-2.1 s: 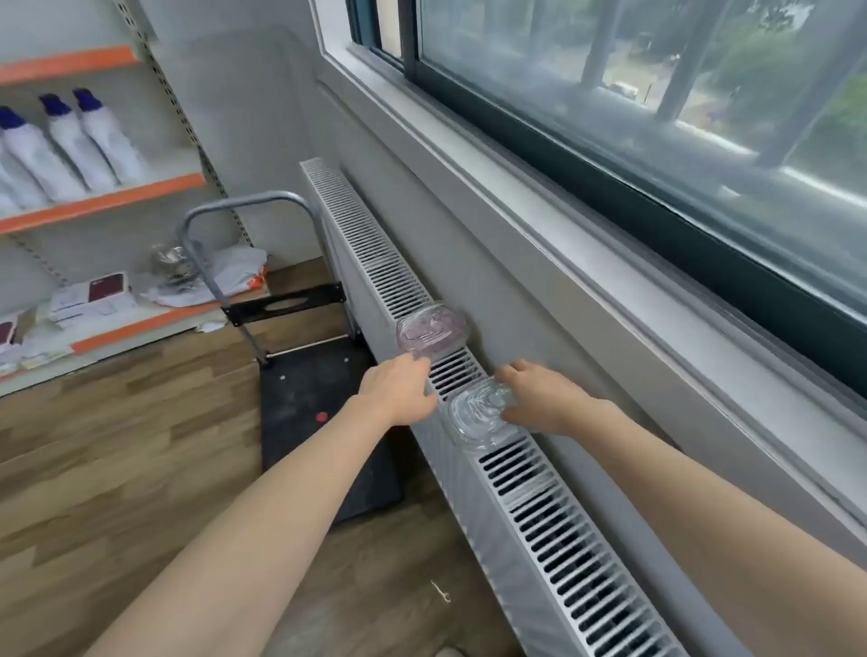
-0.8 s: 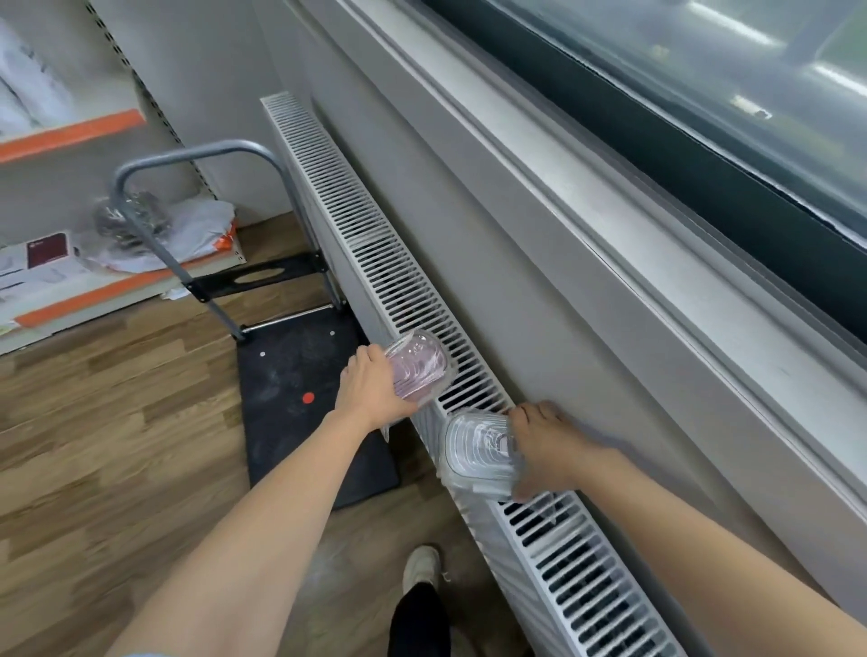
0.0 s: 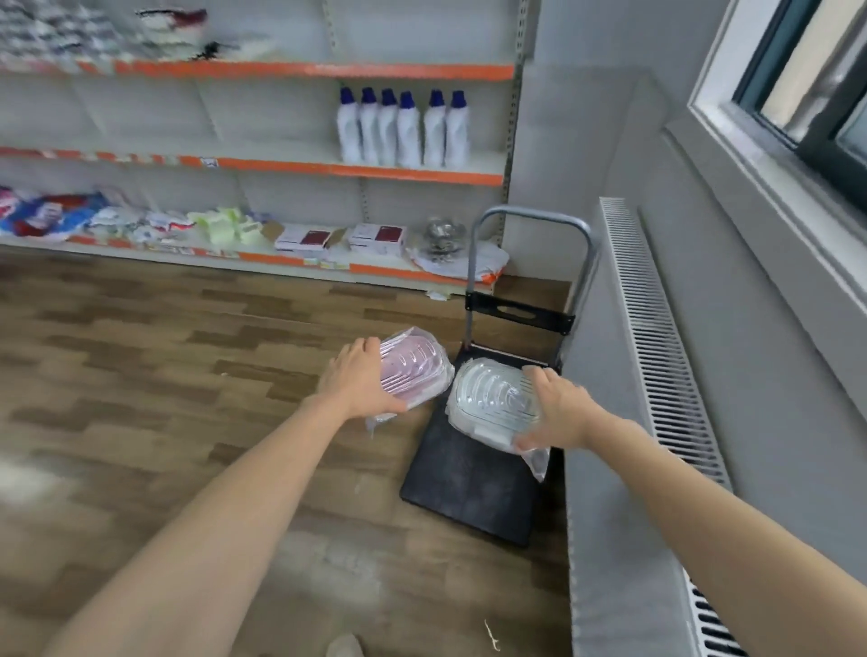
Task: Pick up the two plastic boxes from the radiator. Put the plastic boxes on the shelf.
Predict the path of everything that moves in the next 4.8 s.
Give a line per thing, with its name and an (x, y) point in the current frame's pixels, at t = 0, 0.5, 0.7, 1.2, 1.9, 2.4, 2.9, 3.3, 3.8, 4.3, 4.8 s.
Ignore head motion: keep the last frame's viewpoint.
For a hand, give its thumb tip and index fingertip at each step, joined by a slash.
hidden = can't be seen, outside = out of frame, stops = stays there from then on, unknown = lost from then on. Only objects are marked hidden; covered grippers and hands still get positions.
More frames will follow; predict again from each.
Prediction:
pink-lidded plastic box: (412, 368) (99, 333) (18, 301) outside outside outside outside outside outside outside outside
green-lidded plastic box: (493, 402) (225, 324) (153, 286) (46, 214) outside outside outside outside outside outside outside
left hand: (409, 404)/(379, 350) (112, 370)/(74, 322) (37, 337)/outside outside outside outside outside outside outside outside outside
right hand: (506, 443)/(523, 361) (238, 354)/(245, 288) (167, 313)/(173, 254) (60, 231)/(61, 188) outside outside outside outside outside outside outside

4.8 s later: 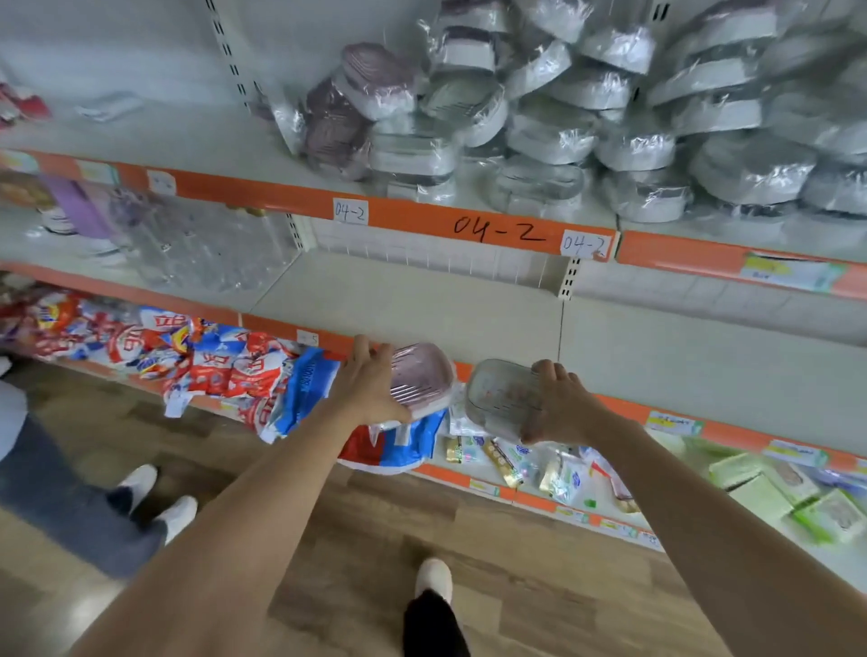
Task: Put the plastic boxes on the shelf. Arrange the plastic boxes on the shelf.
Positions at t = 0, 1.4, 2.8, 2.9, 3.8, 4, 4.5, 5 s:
pink-lidded plastic box: (419, 379) (381, 284) (369, 275) stops
green-lidded plastic box: (505, 398) (426, 291) (412, 278) stops
pink-lidded plastic box: (375, 79) (375, 79) (375, 79) (375, 79) (372, 82) (381, 88) (392, 102) (389, 88)
left hand: (413, 417)/(390, 357) (369, 302)/(365, 276) (326, 164)/(320, 161) (328, 144)/(317, 143) (328, 94)/(334, 55) (339, 103)/(368, 33) (352, 117)/(392, 41) (356, 123)/(372, 51)
right hand: (516, 436)/(531, 371) (426, 309)/(442, 283) (395, 199)/(405, 166) (403, 173)/(413, 139) (409, 158)/(427, 103) (411, 162)/(429, 105) (410, 174)/(433, 119) (399, 168)/(436, 125)

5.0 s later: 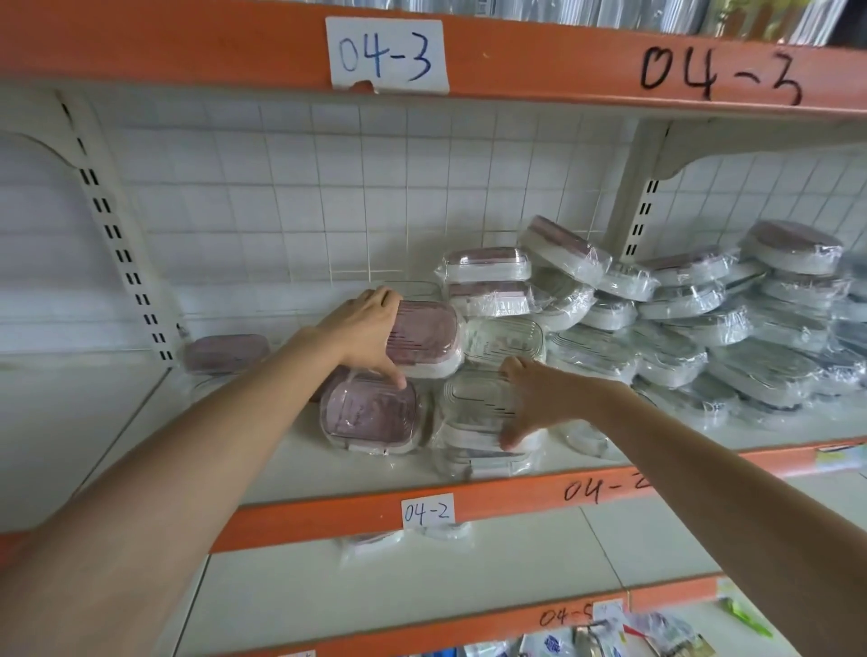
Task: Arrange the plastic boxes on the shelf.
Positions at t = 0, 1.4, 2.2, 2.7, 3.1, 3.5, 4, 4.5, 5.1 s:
pink-lidded plastic box: (421, 337) (489, 588) (411, 582) (393, 538) (394, 549) stops
green-lidded plastic box: (485, 408) (602, 604) (479, 573) (449, 529) (456, 538) stops
left hand: (409, 392)/(396, 303) outside/(433, 541) (420, 630)/(378, 556) (400, 571)/(367, 512) (393, 591)/(369, 533) outside/(385, 620) outside outside/(398, 610) (400, 489)/(381, 421)
right hand: (493, 445)/(499, 375) outside/(608, 544) (488, 616)/(492, 552) (457, 558)/(466, 504) (471, 571)/(472, 521) (494, 640)/(481, 587) outside outside/(504, 589) (525, 472)/(508, 402)

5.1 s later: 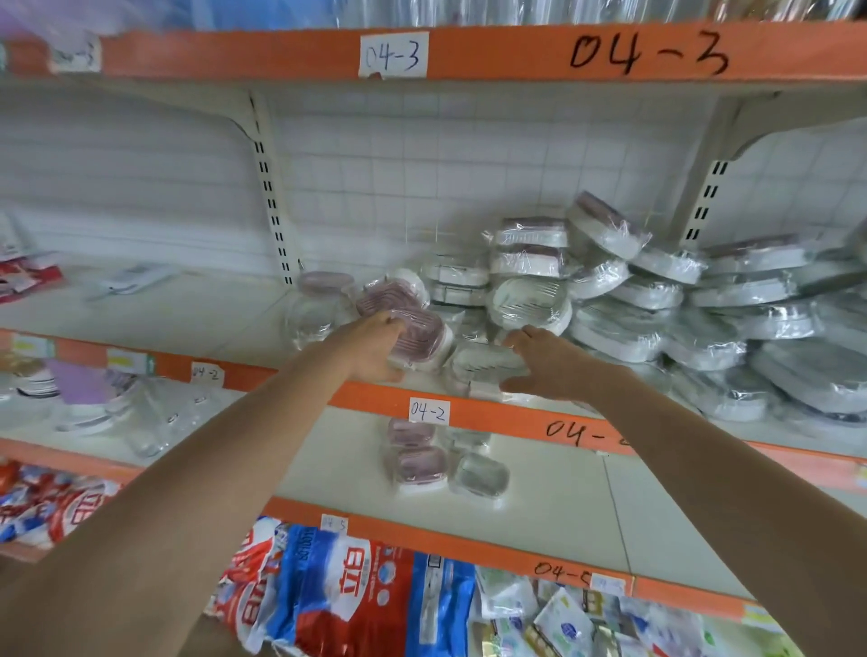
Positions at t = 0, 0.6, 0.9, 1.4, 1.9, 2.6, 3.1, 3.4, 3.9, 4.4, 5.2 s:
pink-lidded plastic box: (417, 337) (424, 337) (421, 342) (412, 337) (393, 403) (390, 544) (425, 526) (453, 511) (470, 504) (462, 505) (462, 505)
green-lidded plastic box: (485, 368) (486, 371) (484, 374) (484, 362) (478, 416) (465, 561) (484, 539) (514, 526) (544, 514) stops
left hand: (402, 374)/(403, 329) (390, 370)/(419, 296) (401, 373)/(413, 305) (397, 378)/(396, 311) (378, 447)/(382, 364) (372, 585)/(382, 498) (417, 559)/(418, 494) (449, 541)/(446, 481) (468, 533)/(470, 472) (443, 536)/(447, 500) (369, 483)/(357, 455)
right hand: (496, 383)/(503, 334) (500, 400)/(505, 338) (497, 402)/(502, 341) (497, 394)/(509, 329) (490, 464)/(501, 388) (469, 608)/(486, 529) (486, 570)/(500, 518) (515, 556)/(529, 510) (546, 544)/(567, 497) (526, 553)/(539, 516) (475, 537)/(489, 484)

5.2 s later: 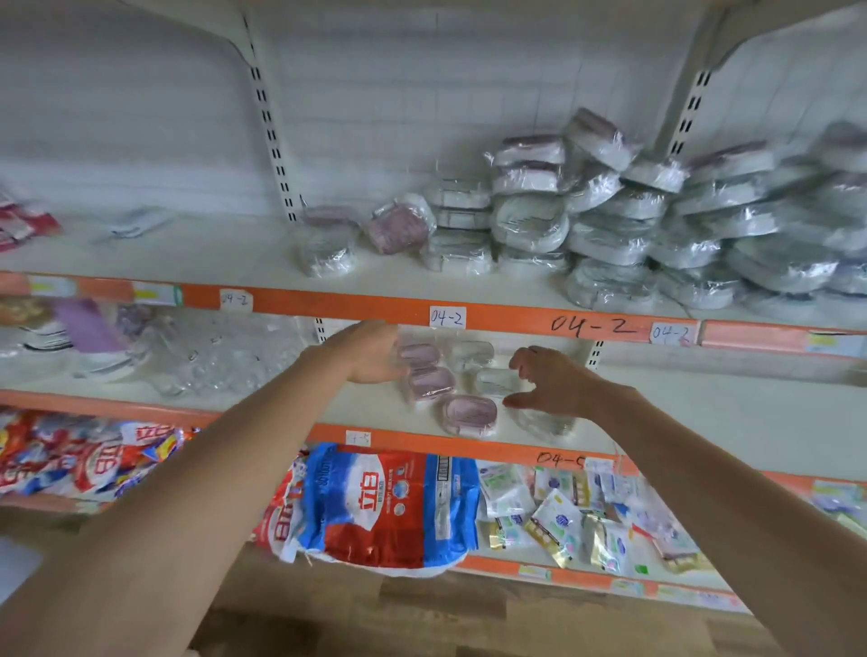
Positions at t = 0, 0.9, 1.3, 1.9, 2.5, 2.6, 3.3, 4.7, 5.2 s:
green-lidded plastic box: (327, 249) (330, 251) (329, 255) (307, 263) (310, 262) (311, 262) (306, 263) (347, 283) (392, 339)
pink-lidded plastic box: (400, 225) (400, 225) (399, 224) (382, 240) (368, 257) (370, 256) (371, 247) (427, 280) (469, 354)
left hand: (407, 367)/(392, 349) (356, 256)/(339, 244) (348, 243)/(314, 239) (311, 261)/(285, 244) (323, 253)/(291, 235) (323, 253)/(292, 235) (316, 258)/(286, 238) (368, 292)/(314, 264) (415, 361)/(367, 326)
right hand: (502, 399)/(509, 363) (452, 247)/(455, 218) (416, 222)/(423, 190) (406, 208)/(408, 213) (362, 226)/(385, 208) (356, 241)/(375, 218) (363, 235)/(370, 234) (431, 307)/(454, 263) (482, 387)/(493, 329)

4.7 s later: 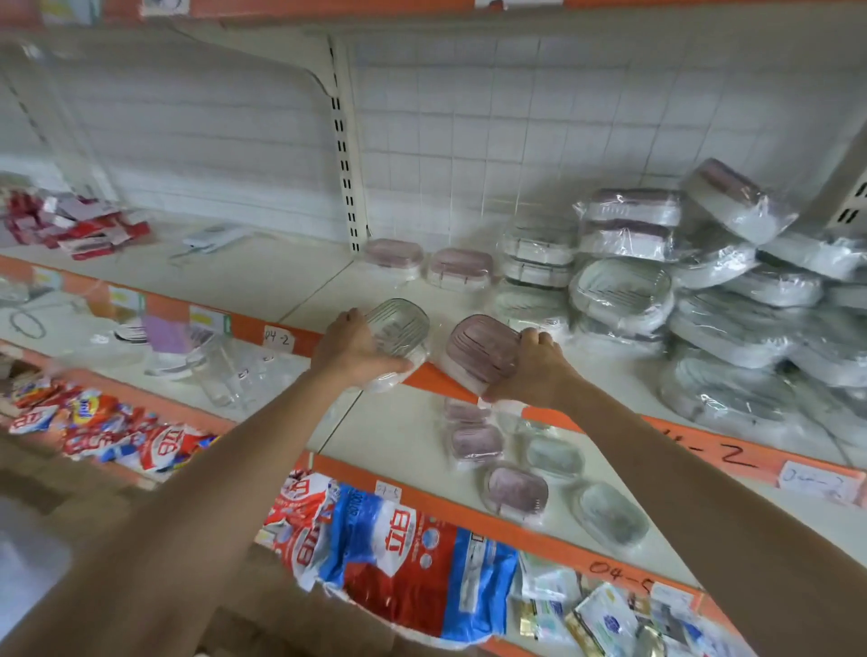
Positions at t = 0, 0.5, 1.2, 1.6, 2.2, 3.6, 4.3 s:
green-lidded plastic box: (394, 339) (434, 417) (444, 498) (479, 452) (483, 428) (471, 442) (471, 442)
pink-lidded plastic box: (484, 352) (524, 460) (542, 538) (552, 476) (554, 447) hidden (550, 456)
left hand: (412, 363)/(359, 320) (452, 460)/(404, 401) (449, 527)/(419, 476) (482, 482)/(458, 431) (497, 446)/(462, 410) (452, 480)/(435, 466) (498, 349)/(474, 340)
right hand: (482, 396)/(518, 340) (530, 515)/(556, 434) (528, 576)/(578, 527) (542, 509)/(578, 476) (540, 468)/(584, 439) (487, 500)/(501, 454) (564, 379)/(579, 330)

